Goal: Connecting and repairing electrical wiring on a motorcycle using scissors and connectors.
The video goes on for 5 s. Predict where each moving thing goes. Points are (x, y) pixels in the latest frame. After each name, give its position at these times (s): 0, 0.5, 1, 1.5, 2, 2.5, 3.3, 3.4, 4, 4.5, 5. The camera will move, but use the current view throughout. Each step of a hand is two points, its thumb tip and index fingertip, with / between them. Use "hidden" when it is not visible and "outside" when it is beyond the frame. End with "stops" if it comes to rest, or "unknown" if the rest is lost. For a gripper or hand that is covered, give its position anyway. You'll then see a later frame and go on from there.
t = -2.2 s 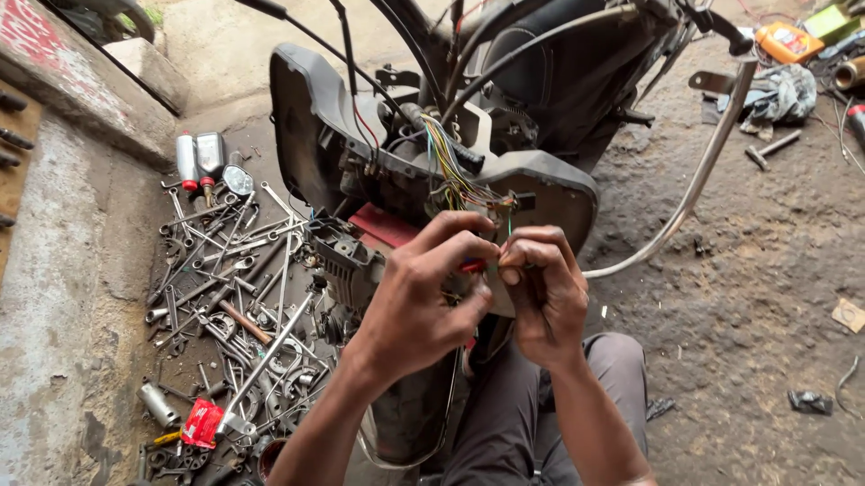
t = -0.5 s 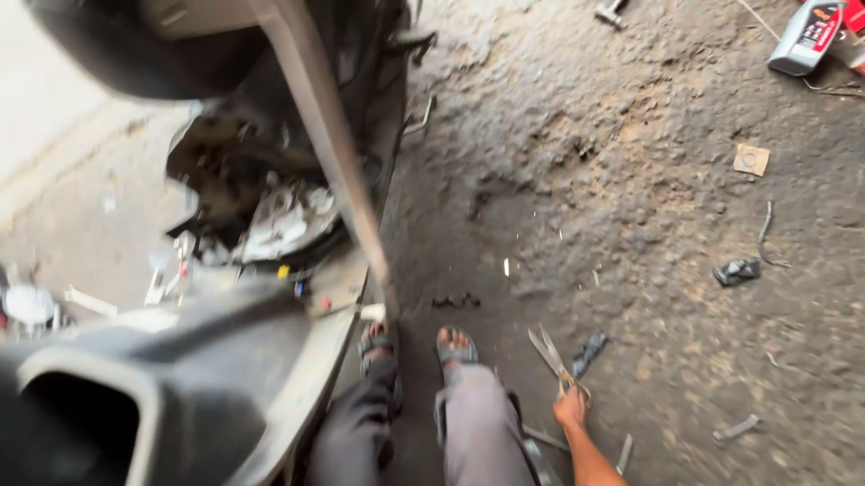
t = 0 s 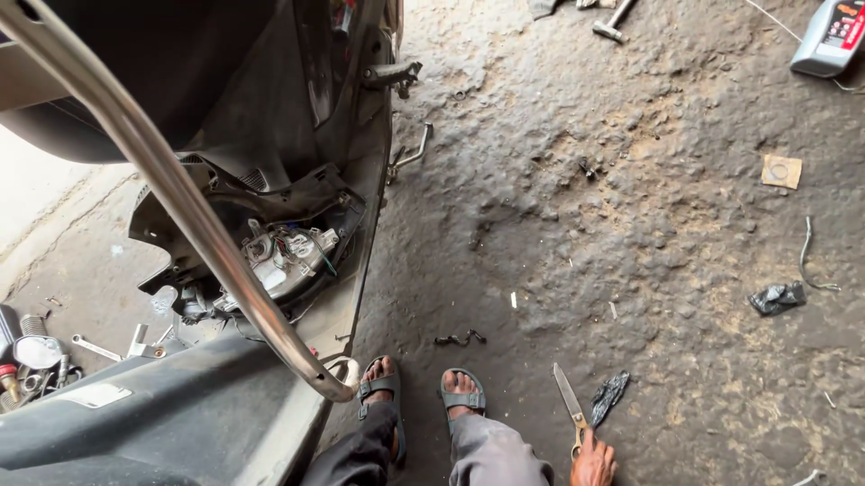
large brass-handled scissors: (577, 418) (568, 397) (645, 381) outside outside outside outside outside outside outside outside
right hand: (578, 447)/(589, 422) (566, 406)/(570, 405) (604, 402)/(611, 400) outside outside outside outside outside outside outside outside

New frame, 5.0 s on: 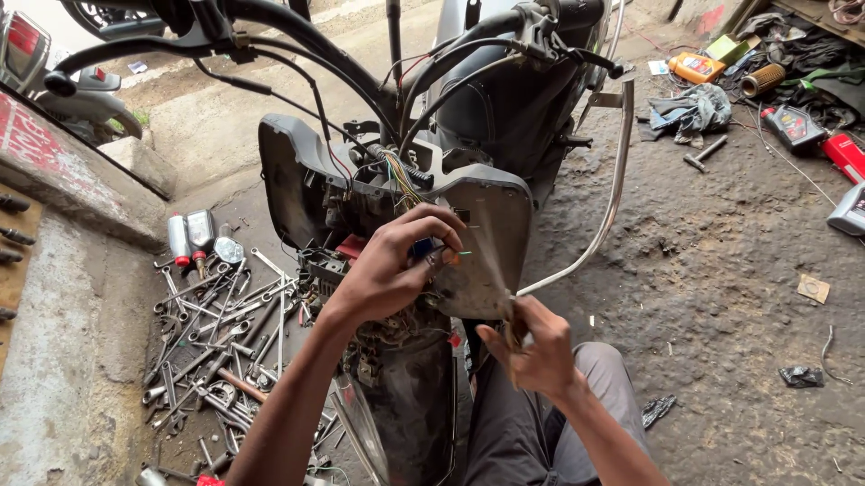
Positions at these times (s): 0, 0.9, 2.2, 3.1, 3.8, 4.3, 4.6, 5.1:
large brass-handled scissors: (504, 300) (488, 267) (484, 262) (476, 258) (478, 262) (474, 275) (474, 253) (470, 249)
left hand: (444, 257)/(455, 250) (460, 244)/(458, 243) (452, 250)/(455, 238) (443, 248)/(451, 227) (444, 253)/(452, 235) (441, 244)/(444, 231) (437, 241)/(449, 237) (425, 254)/(438, 240)
right hand: (480, 330)/(501, 316) (468, 287)/(493, 267) (478, 282)/(499, 261) (487, 287)/(502, 259) (488, 289)/(498, 266) (464, 300)/(482, 266) (484, 272)/(500, 238) (500, 261)/(500, 229)

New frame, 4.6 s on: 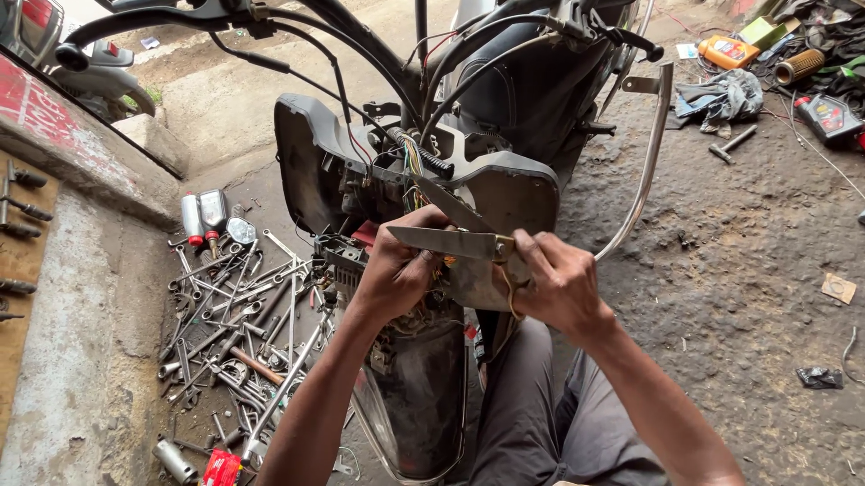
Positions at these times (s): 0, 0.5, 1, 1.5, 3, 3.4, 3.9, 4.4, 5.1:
left hand: (453, 233)/(465, 230) (440, 247)/(454, 233) (443, 248)/(460, 228) (444, 249)/(459, 231) (455, 229)/(458, 219) (459, 230)/(460, 221) (454, 230)/(461, 211) (445, 238)/(447, 226) (453, 249)/(454, 226)
right hand: (499, 265)/(518, 231) (516, 254)/(517, 221) (521, 254)/(519, 222) (518, 251)/(521, 222) (650, 365)/(656, 366) (678, 311)/(685, 313) (459, 257)/(454, 245) (467, 254)/(470, 242) (456, 270)/(459, 255)

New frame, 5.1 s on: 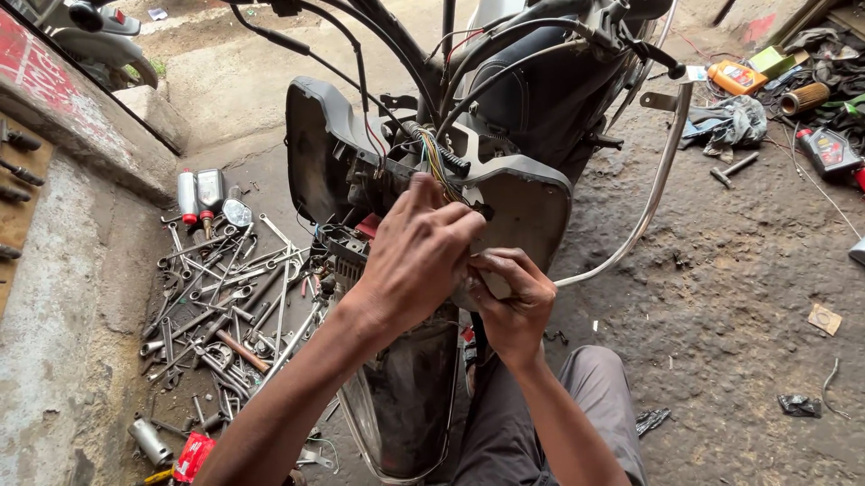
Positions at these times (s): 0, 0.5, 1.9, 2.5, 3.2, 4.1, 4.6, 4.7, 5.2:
left hand: (468, 250)/(471, 227) (464, 262)/(464, 243) (459, 273)/(466, 252) (456, 270)/(464, 245) (460, 267)/(462, 249) (458, 259)/(453, 256) (456, 260)/(470, 252) stops
right hand: (468, 271)/(473, 257) (467, 272)/(473, 250) (469, 269)/(470, 253) (469, 267)/(471, 252) (470, 260)/(472, 247) (480, 248)/(473, 252) (485, 253)/(486, 241) (480, 255)/(479, 242) (472, 264)/(470, 244)

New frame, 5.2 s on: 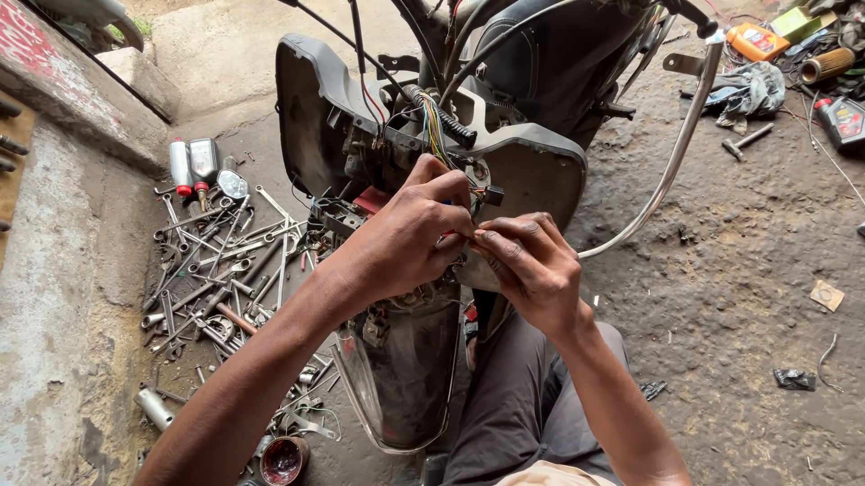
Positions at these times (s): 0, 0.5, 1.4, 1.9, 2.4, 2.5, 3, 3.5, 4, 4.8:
left hand: (465, 246)/(472, 238) (464, 249)/(465, 241) (463, 251)/(462, 244) (462, 250)/(468, 244) (462, 251)/(464, 242) (462, 251)/(464, 243) (465, 251)/(467, 243) (463, 255)/(465, 242) (460, 252)/(464, 247) (464, 237)/(435, 173)
right hand: (480, 251)/(480, 229) (480, 243)/(478, 238) (478, 249)/(483, 237) (487, 235)/(478, 240) (475, 247)/(484, 238) (476, 247)/(482, 239) (494, 240)/(479, 247) (476, 249)/(483, 234) (482, 248)/(478, 239) (487, 245)/(484, 234)

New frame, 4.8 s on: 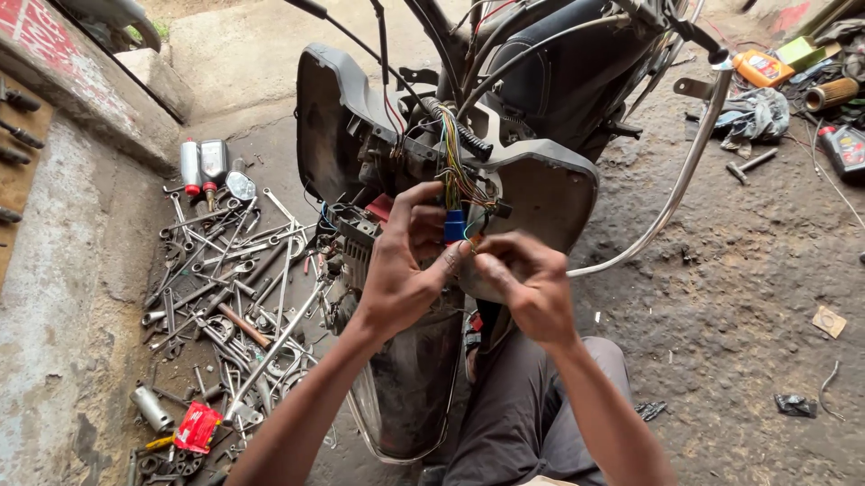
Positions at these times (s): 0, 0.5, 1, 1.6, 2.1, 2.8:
multicoloured wiring harness with blue connector: (456, 220) (451, 219) (454, 210) (464, 214) (478, 209) (467, 220)
left hand: (467, 247)/(442, 184) (461, 250)/(436, 187) (469, 251)/(466, 225) (477, 249)/(465, 225) (475, 257)/(480, 235) (483, 265)/(497, 240)
right hand: (489, 256)/(487, 245) (507, 218)/(500, 197) (509, 204)/(504, 183) (521, 197)/(518, 180) (524, 198)/(524, 181) (525, 208)/(523, 190)

